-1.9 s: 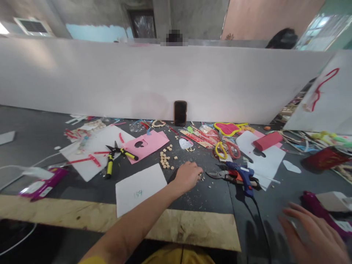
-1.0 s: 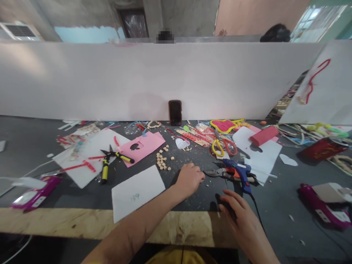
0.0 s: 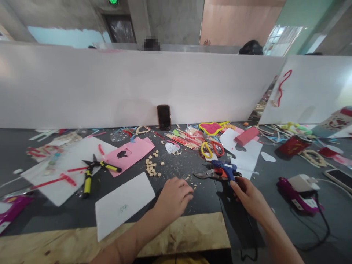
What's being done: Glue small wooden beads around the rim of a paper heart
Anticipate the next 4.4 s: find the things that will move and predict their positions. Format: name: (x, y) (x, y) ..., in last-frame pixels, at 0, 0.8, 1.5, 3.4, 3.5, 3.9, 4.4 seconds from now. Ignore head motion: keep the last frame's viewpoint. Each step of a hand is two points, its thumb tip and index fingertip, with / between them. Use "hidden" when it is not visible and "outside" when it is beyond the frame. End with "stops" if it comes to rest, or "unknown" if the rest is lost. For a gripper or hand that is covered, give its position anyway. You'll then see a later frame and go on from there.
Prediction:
blue hot glue gun: (228, 170) (226, 174) (257, 187) (269, 200) (269, 201) (264, 199) (274, 197)
left hand: (191, 193)/(193, 194) (181, 207)/(185, 209) (179, 208)/(183, 208) (181, 205)/(185, 206) (182, 205)/(186, 206) (203, 195)/(205, 197) (197, 168)/(199, 164)
right hand: (231, 181)/(233, 179) (227, 190)/(226, 181) (261, 204)/(261, 196) (280, 220)/(278, 208) (281, 220)/(278, 209) (274, 218)/(272, 210) (244, 193)/(238, 185)

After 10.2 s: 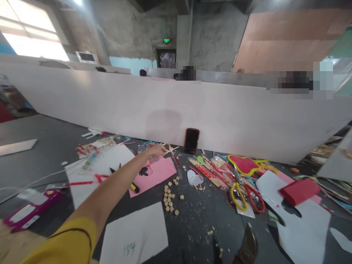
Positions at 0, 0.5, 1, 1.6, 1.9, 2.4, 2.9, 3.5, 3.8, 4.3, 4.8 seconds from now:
red-handled pruning shears: hidden (247, 259) outside outside outside outside outside outside outside outside outside
thin wooden stick: (172, 150) (192, 211) (176, 232) (197, 243) (198, 249) (198, 255) (203, 259) (200, 262) outside (198, 258) outside
left hand: (171, 154)/(170, 153) (185, 233)/(184, 230) (190, 249)/(195, 239) (197, 247)/(204, 245) (202, 251)/outside (205, 256)/outside (208, 260)/outside (207, 261)/outside outside (203, 261)/outside outside

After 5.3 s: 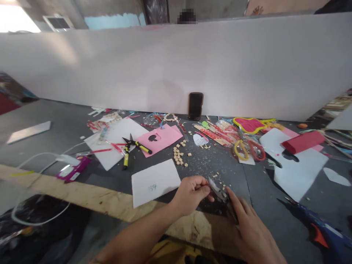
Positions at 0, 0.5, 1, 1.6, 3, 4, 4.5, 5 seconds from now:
left hand: (212, 187)/(211, 194) (215, 189)/(212, 197) (214, 187)/(212, 194) (214, 188)/(212, 193) (219, 187)/(215, 194) (214, 190)/(215, 197) (213, 189)/(215, 193) (219, 193)/(214, 197)

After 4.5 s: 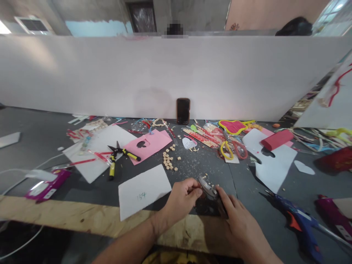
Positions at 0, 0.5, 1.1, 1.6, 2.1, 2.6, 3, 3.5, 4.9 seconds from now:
red-handled pruning shears: (212, 194) (212, 195) (213, 194) (210, 195) (211, 194) (211, 193) (214, 192) (210, 190) (223, 194)
thin wooden stick: (199, 188) (198, 191) (199, 184) (197, 190) (197, 184) (198, 181) (196, 181) (198, 182) (191, 169)
left hand: (201, 189)/(203, 193) (205, 192)/(201, 197) (203, 185)/(201, 189) (205, 190)/(200, 195) (204, 183)/(199, 188) (202, 180)/(197, 186) (201, 179)/(195, 186) (199, 182)/(200, 186) (190, 171)/(193, 170)
right hand: (232, 219)/(216, 187) (230, 218)/(216, 185) (223, 207)/(214, 186) (228, 219)/(213, 186) (221, 207)/(211, 185) (216, 205)/(208, 187) (218, 202)/(212, 183) (230, 203)/(216, 183) (232, 210)/(227, 203)

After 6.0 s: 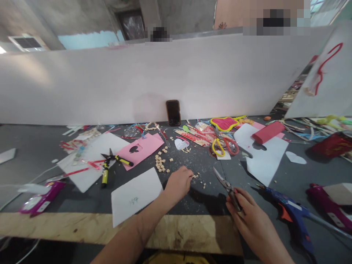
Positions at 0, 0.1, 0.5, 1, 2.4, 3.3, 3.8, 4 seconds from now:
red-handled pruning shears: (229, 188) (229, 189) (228, 191) (227, 191) (205, 190) (204, 196) (204, 191) (204, 192)
thin wooden stick: (193, 176) (193, 176) (193, 176) (194, 177) (184, 182) (184, 189) stops
left hand: (190, 177)/(193, 178) (190, 177)/(193, 178) (191, 177)/(193, 180) (192, 178)/(192, 181) (187, 183)/(187, 186) (188, 189)/(189, 196) (187, 187)/(189, 193) (188, 188)/(186, 197)
right hand: (228, 202)/(226, 198) (228, 202)/(226, 199) (229, 205)/(226, 200) (230, 207)/(226, 203) (212, 206)/(207, 198) (214, 209)/(206, 188) (218, 212)/(208, 183) (220, 212)/(207, 183)

